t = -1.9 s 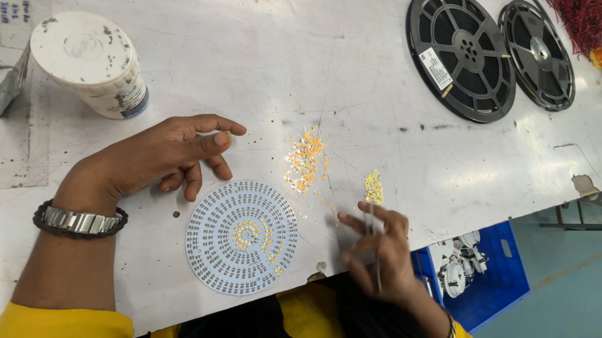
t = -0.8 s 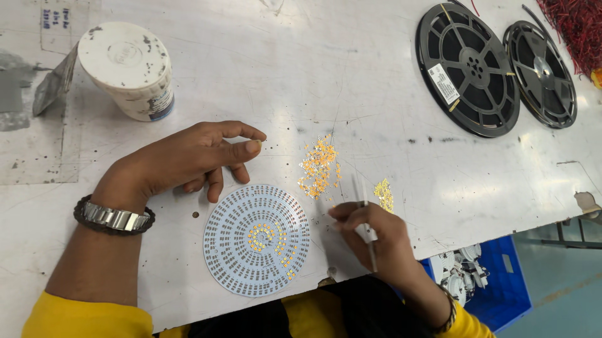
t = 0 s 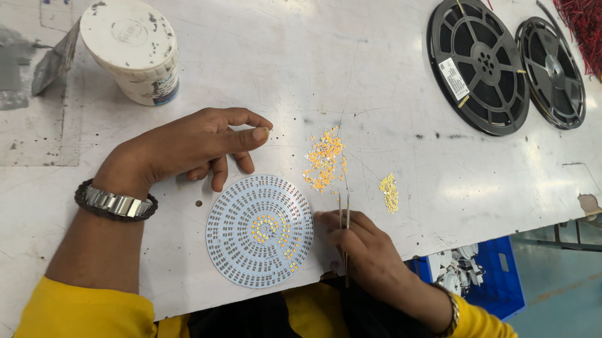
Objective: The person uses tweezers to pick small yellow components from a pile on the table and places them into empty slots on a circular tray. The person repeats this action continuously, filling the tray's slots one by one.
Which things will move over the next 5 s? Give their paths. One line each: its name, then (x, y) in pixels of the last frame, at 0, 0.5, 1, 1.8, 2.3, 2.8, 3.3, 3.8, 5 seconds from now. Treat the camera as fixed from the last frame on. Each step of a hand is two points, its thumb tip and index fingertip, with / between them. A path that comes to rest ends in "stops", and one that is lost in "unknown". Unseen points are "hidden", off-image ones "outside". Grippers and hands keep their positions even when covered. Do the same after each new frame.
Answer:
metal tweezers: (345, 238) (338, 229) (387, 221) (410, 219) (362, 225) (361, 223) (365, 212) (364, 230) (366, 230)
right hand: (340, 250)/(336, 240) (343, 248)/(336, 235) (367, 221)/(372, 223) (387, 218)/(390, 221) (353, 230)/(357, 230) (339, 227)/(355, 229) (351, 213)/(356, 214) (346, 234)/(357, 236) (350, 236)/(359, 235)

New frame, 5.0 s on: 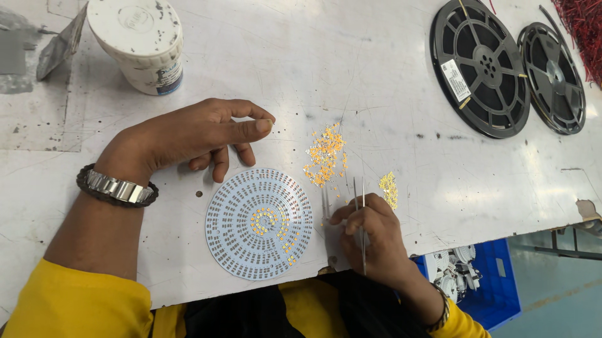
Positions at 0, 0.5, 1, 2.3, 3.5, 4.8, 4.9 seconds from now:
metal tweezers: (362, 225) (346, 215) (357, 206) (359, 203) (386, 179) (392, 263) (390, 257)
right hand: (347, 231)/(355, 230) (330, 221)/(338, 223) (329, 212)/(347, 212) (350, 203)/(350, 203) (362, 183)/(369, 178) (369, 259)/(367, 249) (376, 258)/(370, 248)

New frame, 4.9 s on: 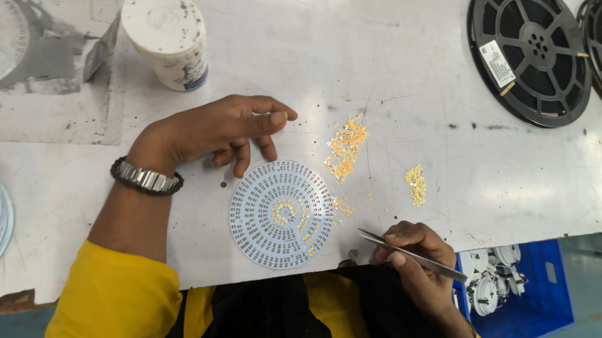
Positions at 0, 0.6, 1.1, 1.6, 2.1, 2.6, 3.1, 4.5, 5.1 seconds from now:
metal tweezers: (412, 254) (392, 255) (383, 255) (378, 252) (381, 252) (359, 287) (388, 263) (385, 261) (385, 248)
left hand: (284, 117)/(291, 121) (289, 111)/(302, 121) stops
right hand: (397, 255)/(391, 245) (373, 251)/(381, 243) (361, 249)/(370, 240) (358, 245)/(365, 236) (362, 245)/(369, 237) (341, 273)/(349, 270) (359, 246)/(367, 241) (362, 251)/(367, 243) (365, 239)/(372, 231)

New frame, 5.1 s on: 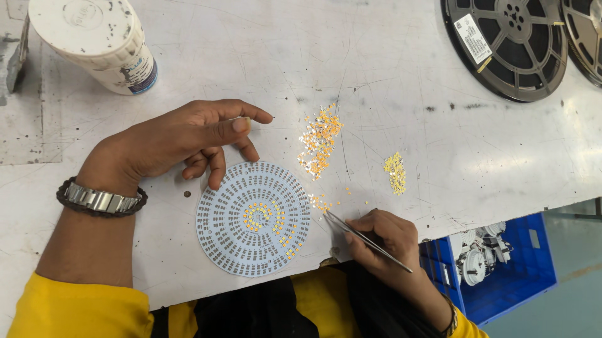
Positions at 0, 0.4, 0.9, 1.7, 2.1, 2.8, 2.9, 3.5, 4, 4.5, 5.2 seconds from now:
metal tweezers: (368, 241) (369, 241) (356, 261) (366, 257) (356, 257) (384, 232) (391, 229) (379, 231) (378, 230) (382, 227) (407, 217)
right hand: (348, 234)/(354, 225) (349, 234)/(355, 227) (334, 258)/(340, 250) (346, 253)/(353, 244) (334, 257)/(338, 246) (361, 225)/(365, 218) (366, 222)/(371, 214) (359, 227)/(364, 215) (358, 227)/(362, 215) (362, 221)/(366, 213) (423, 215)/(418, 223)

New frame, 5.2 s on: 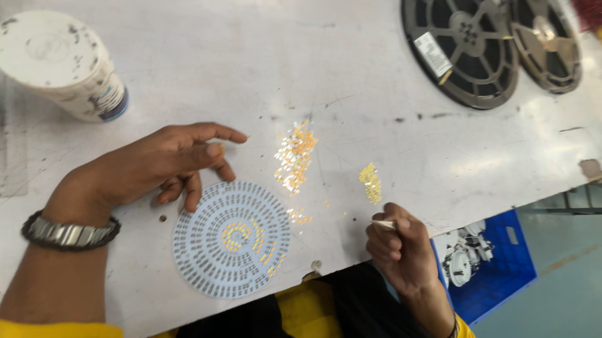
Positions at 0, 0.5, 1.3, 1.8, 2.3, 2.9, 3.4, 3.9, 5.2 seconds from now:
metal tweezers: (386, 225) (389, 229) (361, 263) (357, 264) (360, 266) (360, 266) (358, 267) (358, 267) (326, 276)
right hand: (400, 222)/(396, 231) (388, 223)/(389, 233) (340, 256)/(346, 248) (339, 256)/(346, 247) (341, 260)/(348, 252) (341, 260)/(347, 251) (339, 261)/(346, 254) (339, 260)/(347, 253) (302, 273)/(310, 264)

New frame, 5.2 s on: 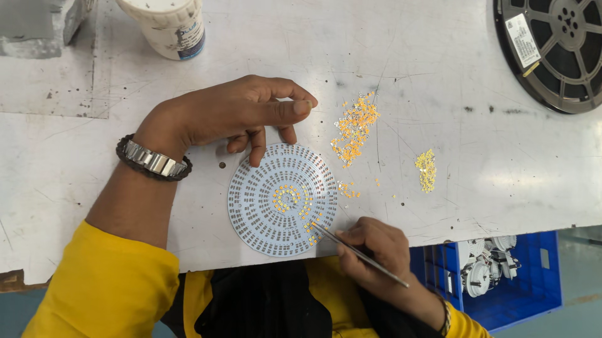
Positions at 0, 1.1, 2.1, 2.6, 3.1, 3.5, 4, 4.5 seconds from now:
metal tweezers: (360, 254) (372, 227) (396, 221) (378, 246) (399, 225) (391, 226) (379, 238) (390, 223)
right hand: (336, 247)/(346, 240) (355, 228)/(357, 217) (373, 218)/(377, 209) (356, 244)/(362, 235) (377, 219)/(381, 212) (370, 222)/(376, 213) (357, 239)/(365, 232) (369, 218)/(376, 212)

